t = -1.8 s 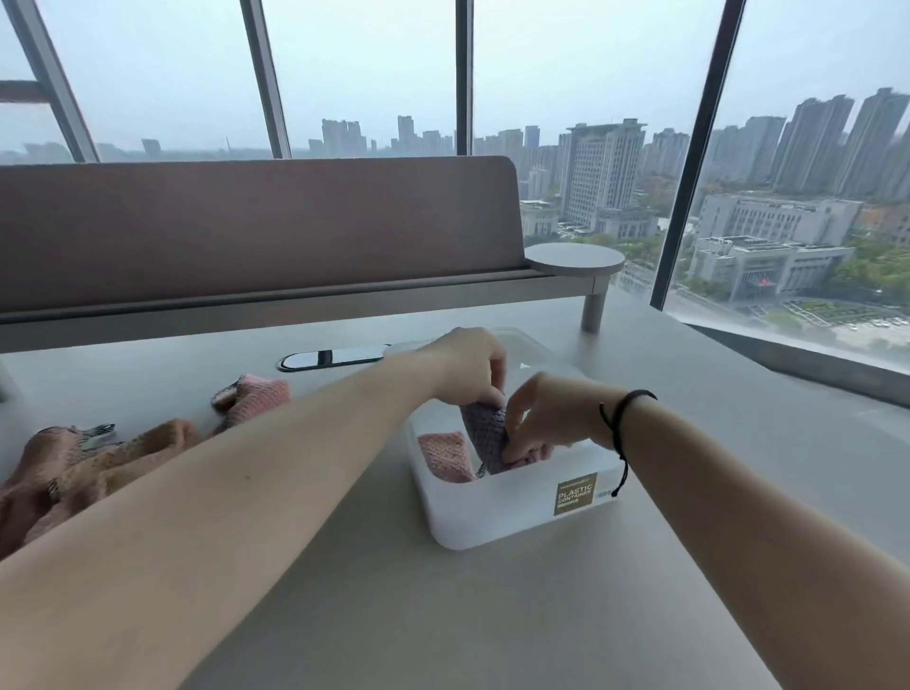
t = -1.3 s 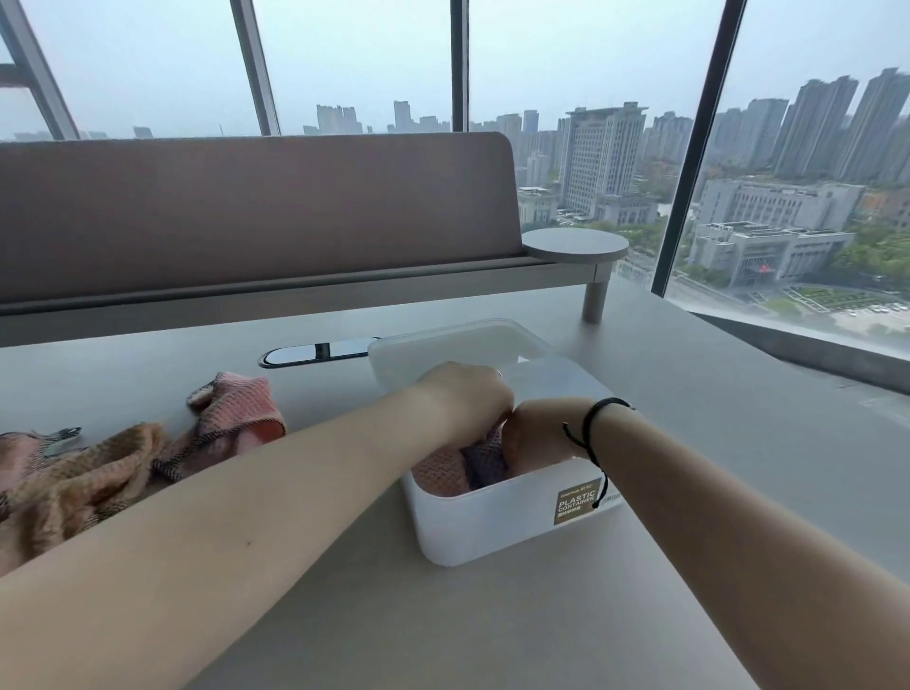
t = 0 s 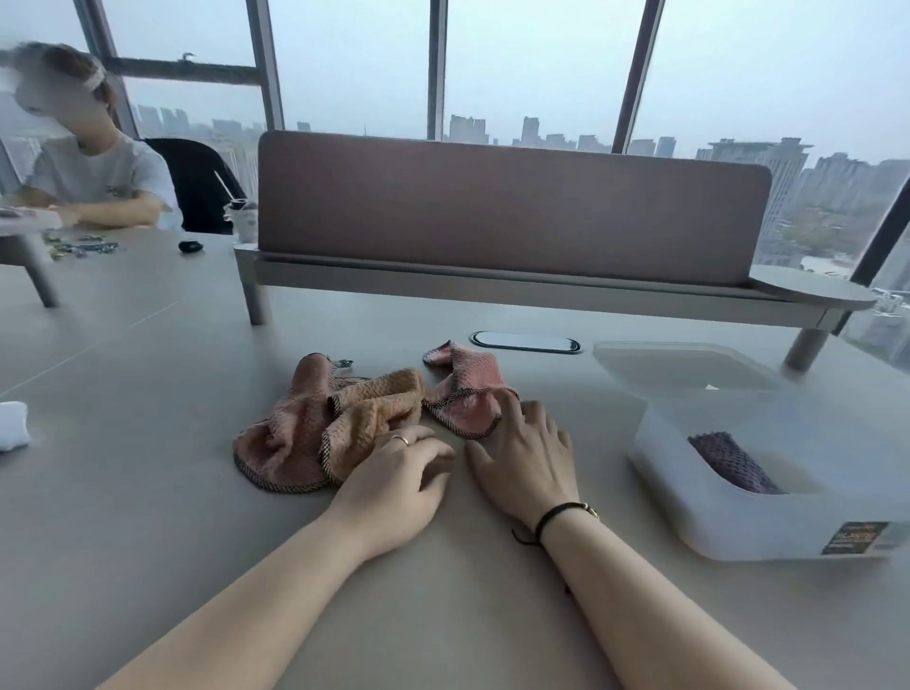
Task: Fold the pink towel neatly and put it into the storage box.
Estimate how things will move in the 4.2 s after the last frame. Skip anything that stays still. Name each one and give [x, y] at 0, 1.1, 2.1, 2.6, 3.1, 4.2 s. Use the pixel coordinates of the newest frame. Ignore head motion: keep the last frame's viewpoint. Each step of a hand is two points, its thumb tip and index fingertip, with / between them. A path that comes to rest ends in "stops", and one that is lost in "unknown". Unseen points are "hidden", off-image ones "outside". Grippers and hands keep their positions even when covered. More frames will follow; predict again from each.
pink towel: [468, 390] [486, 466] [465, 555] [462, 566] [465, 580] [459, 565]
left hand: [448, 472]/[456, 450] [480, 480]/[478, 474] [407, 461]/[409, 470] [376, 464]/[380, 448] [383, 517]/[382, 512] [374, 494]/[367, 483]
right hand: [470, 442]/[494, 399] [544, 457]/[566, 494] [568, 472]/[570, 481] [580, 498]/[569, 491] [562, 531]/[577, 537] [556, 538]/[566, 537]

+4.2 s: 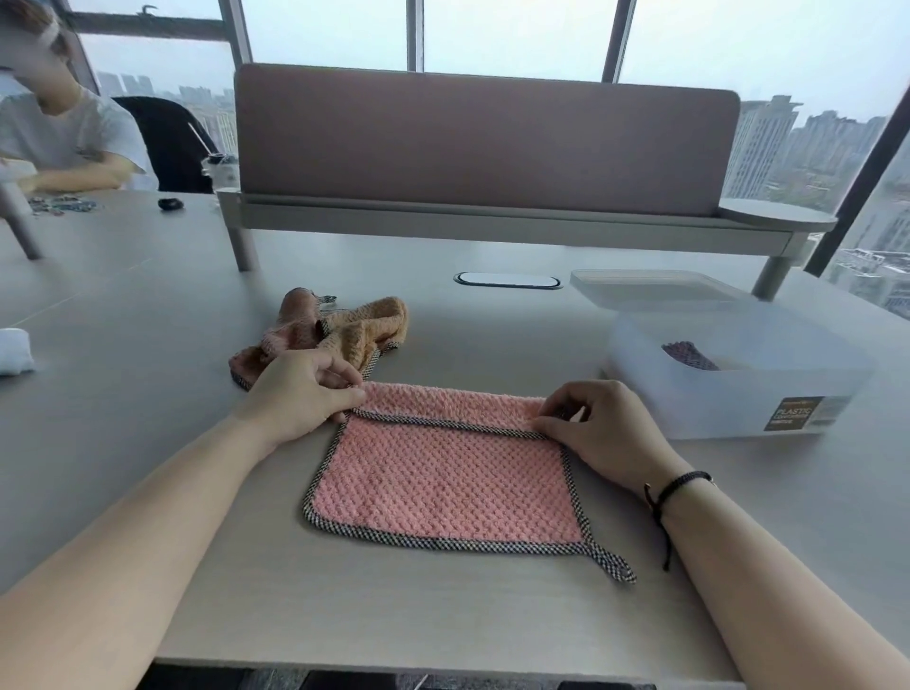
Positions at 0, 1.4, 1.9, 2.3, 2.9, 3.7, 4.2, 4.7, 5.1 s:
pink towel: [448, 467] [482, 468] [484, 439] [487, 439] [488, 435] [481, 423] [487, 457] [494, 431] [484, 410]
left hand: [366, 398]/[360, 387] [412, 551]/[409, 499] [385, 466]/[398, 455] [338, 451]/[385, 474] [390, 430]/[393, 432] [388, 427]/[388, 412] [458, 470]/[448, 480] [483, 449]/[486, 397] [487, 447]/[475, 378]
right hand: [532, 424]/[541, 423] [582, 542]/[571, 500] [586, 470]/[590, 472] [611, 502]/[596, 472] [642, 469]/[619, 437] [586, 411]/[592, 411] [517, 432]/[543, 409] [502, 426]/[509, 368] [497, 457]/[485, 390]

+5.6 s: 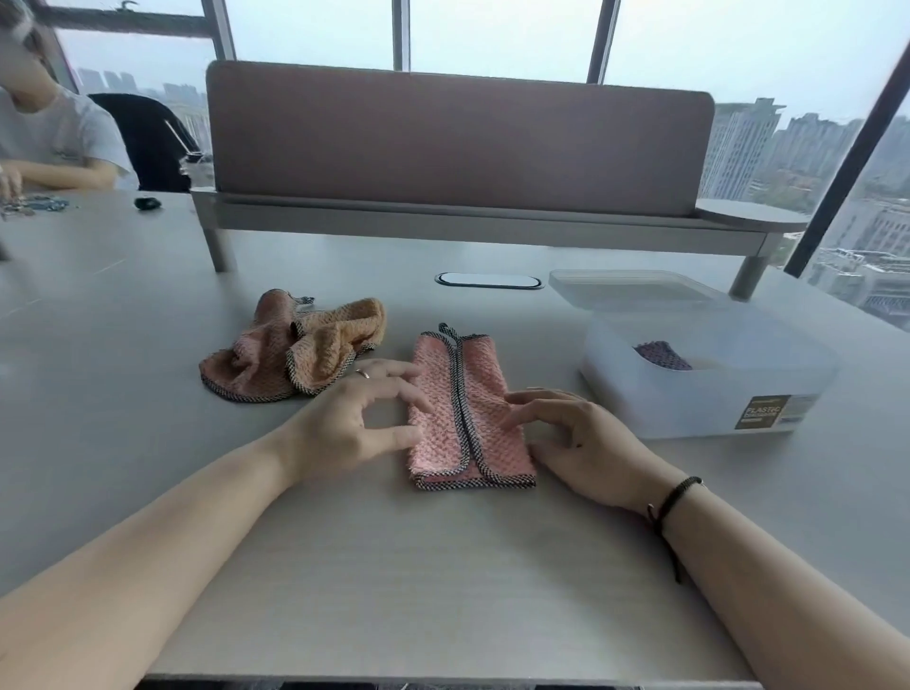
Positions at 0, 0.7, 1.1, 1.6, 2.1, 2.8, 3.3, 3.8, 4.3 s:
left hand: [425, 435]/[432, 416] [434, 480]/[445, 437] [441, 412]/[433, 415] [435, 431]/[415, 408] [422, 430]/[453, 429] [428, 421]/[440, 411] [428, 405]/[436, 397] [428, 408]/[426, 399] [455, 455]/[464, 411]
right hand: [533, 450]/[496, 435] [508, 429]/[548, 449] [504, 418]/[504, 409] [499, 431]/[527, 413] [497, 435]/[488, 431] [497, 425]/[505, 428] [505, 407]/[515, 388] [500, 419]/[505, 408] [486, 456]/[488, 418]

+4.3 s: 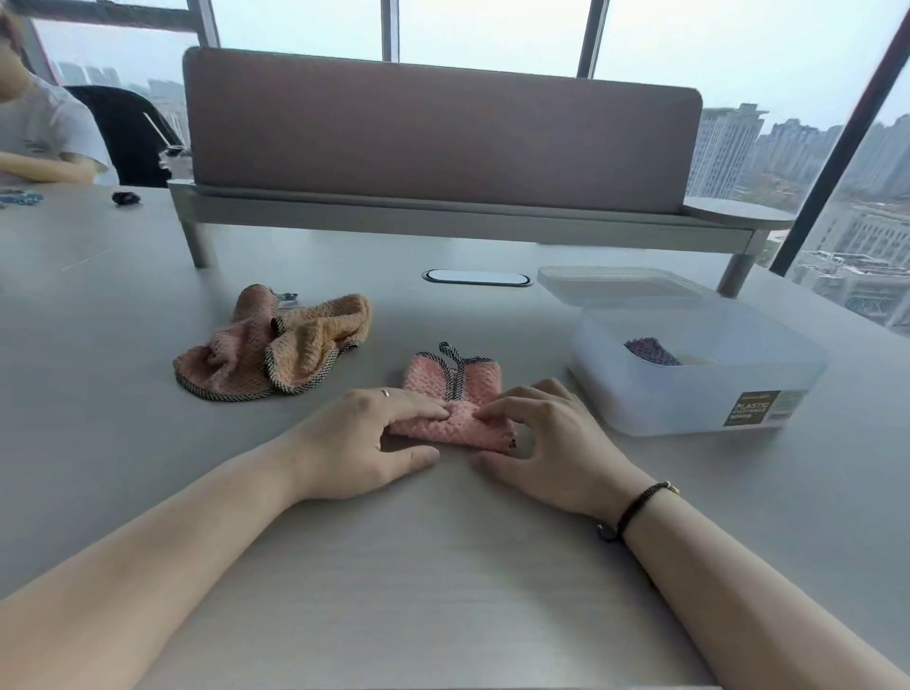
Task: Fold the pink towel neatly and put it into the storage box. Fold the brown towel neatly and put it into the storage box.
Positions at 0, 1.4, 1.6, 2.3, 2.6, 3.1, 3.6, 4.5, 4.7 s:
pink towel: [455, 407] [444, 417] [442, 414] [458, 441] [519, 365] [720, 326] [688, 365] [650, 355] [650, 355]
left hand: [439, 455]/[450, 409] [416, 383]/[402, 369] [415, 383]/[403, 380] [438, 430]/[444, 373] [501, 325]/[509, 292] [707, 271]/[727, 280] [687, 330]/[693, 341] [662, 344]/[664, 358] [635, 311]/[633, 317]
right hand: [472, 455]/[474, 417] [471, 407]/[481, 387] [469, 408]/[479, 389] [490, 443]/[526, 431] [559, 381]/[586, 364] [764, 330]/[744, 336] [725, 351]/[744, 364] [670, 320]/[701, 346] [652, 308]/[671, 338]

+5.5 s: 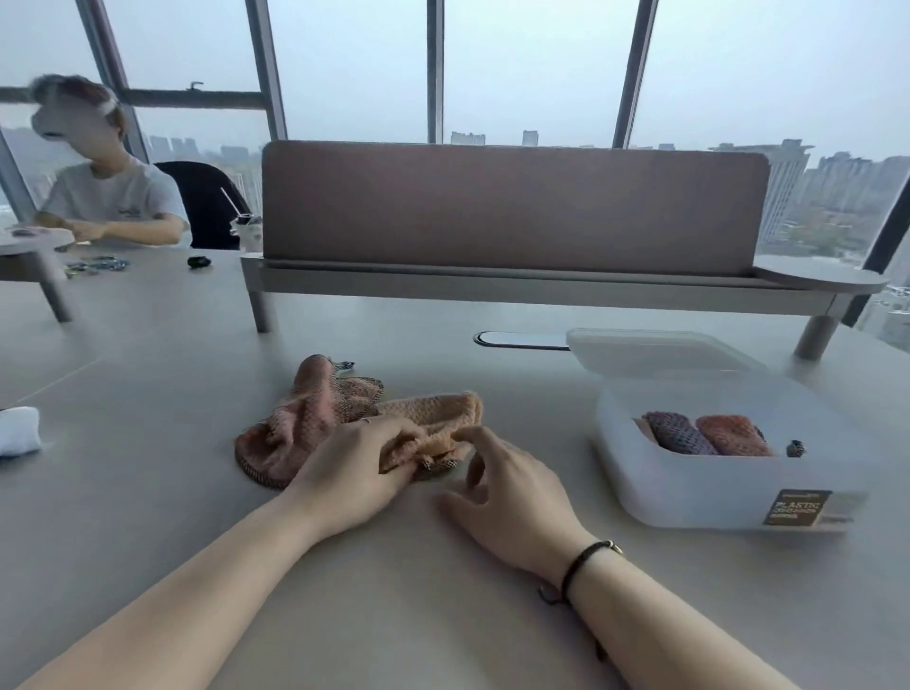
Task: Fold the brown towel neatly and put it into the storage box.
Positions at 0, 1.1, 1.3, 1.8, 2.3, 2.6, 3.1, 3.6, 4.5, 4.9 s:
orange-brown towel: [431, 427] [461, 441] [467, 419] [450, 484] [457, 549] [454, 553] [456, 517] [456, 523] [452, 523] [458, 502]
left hand: [412, 464]/[423, 433] [394, 419]/[436, 384] [410, 399]/[420, 385] [381, 327]/[393, 334] [385, 430]/[385, 430] [379, 428]/[381, 422] [365, 427]/[370, 413] [380, 452]/[377, 443] [419, 511]/[411, 509] [442, 617]/[440, 559]
right hand: [437, 492]/[448, 432] [519, 453]/[508, 451] [544, 398]/[526, 384] [492, 346]/[511, 353] [502, 446]/[528, 443] [531, 446]/[523, 439] [563, 437]/[538, 426] [546, 465]/[541, 463] [483, 550]/[500, 540] [461, 552]/[489, 553]

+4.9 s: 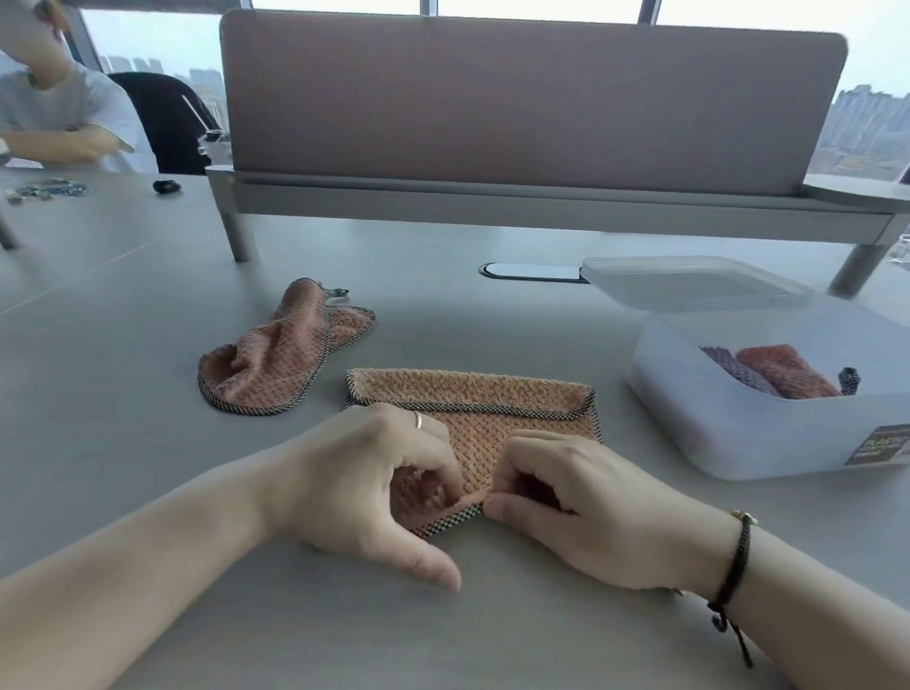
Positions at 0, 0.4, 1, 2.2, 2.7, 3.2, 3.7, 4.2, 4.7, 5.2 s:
orange-brown towel: [475, 444] [467, 432] [480, 415] [488, 454] [493, 457] [468, 438] [477, 440] [476, 438] [478, 416] [475, 412]
left hand: [460, 575]/[455, 508] [404, 429]/[424, 417] [390, 393]/[388, 373] [451, 453]/[467, 390] [488, 511]/[497, 399] [468, 485]/[470, 384] [422, 443]/[429, 443] [430, 486]/[446, 470] [463, 454]/[456, 445] [452, 438]/[450, 417]
right hand: [481, 501]/[513, 502] [517, 507]/[493, 451] [588, 405]/[577, 386] [495, 486]/[509, 381] [516, 506]/[498, 390] [499, 522]/[489, 476] [553, 465]/[530, 473] [530, 524]/[518, 496] [520, 436]/[535, 443] [510, 441]/[525, 413]

